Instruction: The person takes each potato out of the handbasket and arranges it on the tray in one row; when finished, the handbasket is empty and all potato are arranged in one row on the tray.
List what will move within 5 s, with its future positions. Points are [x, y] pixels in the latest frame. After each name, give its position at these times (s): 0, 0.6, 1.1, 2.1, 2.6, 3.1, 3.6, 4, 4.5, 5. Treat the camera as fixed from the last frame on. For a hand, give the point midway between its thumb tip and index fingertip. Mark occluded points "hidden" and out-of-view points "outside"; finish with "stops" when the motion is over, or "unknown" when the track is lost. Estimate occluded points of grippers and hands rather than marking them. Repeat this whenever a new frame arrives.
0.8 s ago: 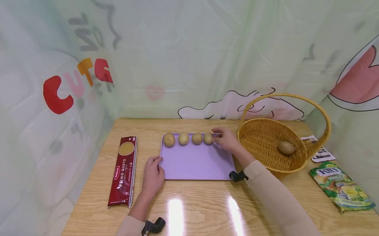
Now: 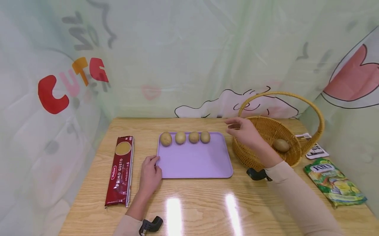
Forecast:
oval brown potato: [281, 146] [281, 146] [281, 146] [276, 147] [273, 148] [270, 146] [257, 134] [243, 131] [225, 133] [218, 135]
right hand: [235, 126] [264, 124] [280, 129] [280, 144] [278, 143] [275, 143] [263, 133] [250, 131] [232, 132] [225, 134]

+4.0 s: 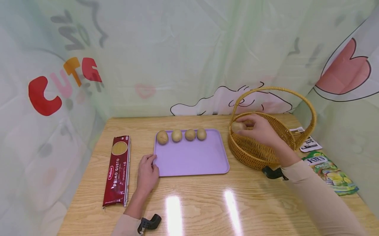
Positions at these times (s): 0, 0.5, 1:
oval brown potato: [238, 127] [221, 130] [214, 132]
right hand: [245, 127] [228, 129] [220, 130]

